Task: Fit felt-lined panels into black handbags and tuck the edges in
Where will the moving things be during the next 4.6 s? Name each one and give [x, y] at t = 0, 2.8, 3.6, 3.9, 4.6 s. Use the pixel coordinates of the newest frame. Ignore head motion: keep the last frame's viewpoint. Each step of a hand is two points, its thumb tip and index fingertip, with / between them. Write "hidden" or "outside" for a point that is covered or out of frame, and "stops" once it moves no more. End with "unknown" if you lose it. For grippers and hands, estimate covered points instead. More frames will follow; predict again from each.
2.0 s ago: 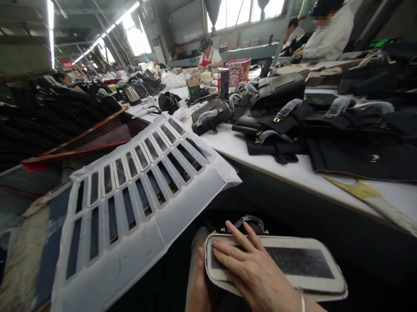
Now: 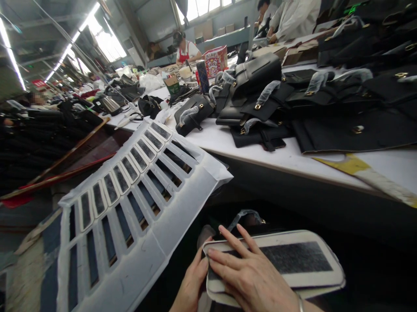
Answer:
black handbag with felt-lined panel: [274, 264] [286, 257] [279, 261] [272, 258] [271, 258]
left hand: [205, 258]/[211, 238] [314, 260]/[332, 263] [314, 236]/[332, 245] [310, 233]/[332, 246] [309, 235]/[331, 251]

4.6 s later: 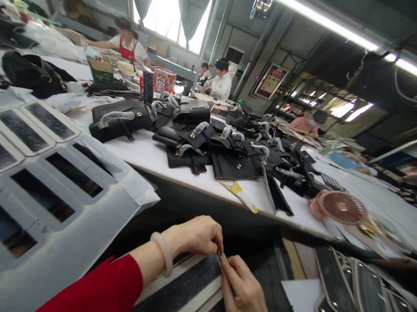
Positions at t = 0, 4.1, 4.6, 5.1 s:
black handbag with felt-lined panel: [184, 286] [200, 271] [195, 273] [175, 284]
left hand: [214, 248]/[224, 256] [194, 258]/[206, 247] [194, 263]/[205, 251] [197, 267]/[205, 250]

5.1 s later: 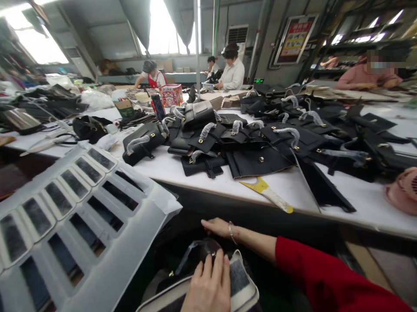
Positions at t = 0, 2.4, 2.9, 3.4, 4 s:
black handbag with felt-lined panel: [199, 290] [194, 309] [196, 307] outside outside
left hand: [220, 275]/[227, 258] [177, 264]/[180, 265] [181, 260]/[183, 262] unknown
right hand: [200, 225]/[205, 233] [143, 304]/[142, 310] outside outside [196, 280]/[191, 273]

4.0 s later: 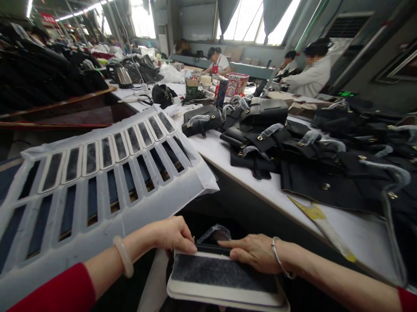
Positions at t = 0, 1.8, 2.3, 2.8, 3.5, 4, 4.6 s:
black handbag with felt-lined panel: [225, 276] [227, 268] [229, 265] [224, 268] [220, 273] [216, 270] [217, 269]
left hand: [193, 251]/[195, 254] [255, 285]/[248, 298] [257, 284]/[248, 298] [255, 281]/[250, 295] [252, 282]/[253, 293] [232, 288]/[232, 299] [201, 286]/[200, 300]

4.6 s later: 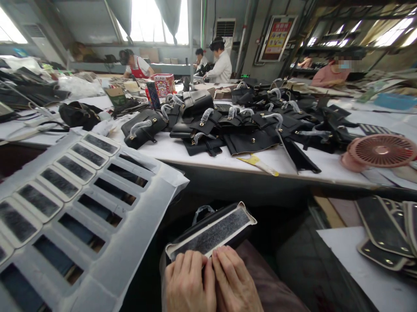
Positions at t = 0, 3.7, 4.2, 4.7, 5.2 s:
black handbag with felt-lined panel: [210, 238] [230, 224] [228, 224] [231, 223] [233, 221]
yellow scraper tool: [257, 162] [257, 162] [263, 166] [276, 237] [264, 237]
left hand: [202, 260]/[207, 270] [269, 207]/[260, 224] [261, 219]/[261, 222] [253, 216]/[262, 221] [254, 214]/[263, 215]
right hand: [221, 276]/[212, 258] [251, 199]/[250, 202] [263, 172]/[261, 168] [273, 234]/[276, 244] [264, 229]/[264, 239]

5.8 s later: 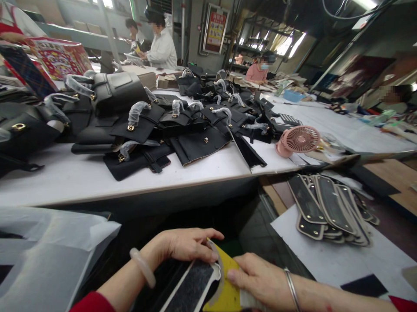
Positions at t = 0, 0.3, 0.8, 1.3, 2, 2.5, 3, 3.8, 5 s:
black handbag with felt-lined panel: [191, 288] [190, 288] [189, 288] [180, 297] outside outside [186, 295] [181, 311] [183, 295]
yellow scraper tool: [229, 284] [226, 286] [212, 282] [206, 288] outside [255, 283] [217, 249] [217, 251] [210, 233]
left hand: [217, 264]/[225, 241] [215, 266]/[224, 240] [212, 267]/[219, 225] [212, 267]/[218, 222] [218, 256]/[213, 244] [211, 251]/[211, 245] [199, 247]/[208, 244] [195, 263]/[196, 271] [201, 258]/[192, 229]
right hand: [229, 272]/[231, 287] [224, 275]/[229, 290] [208, 276]/[219, 297] [207, 273]/[207, 298] [205, 294]/[195, 311] [240, 277]/[230, 305] [211, 249]/[200, 244] [209, 252]/[199, 248] [186, 234]/[200, 224]

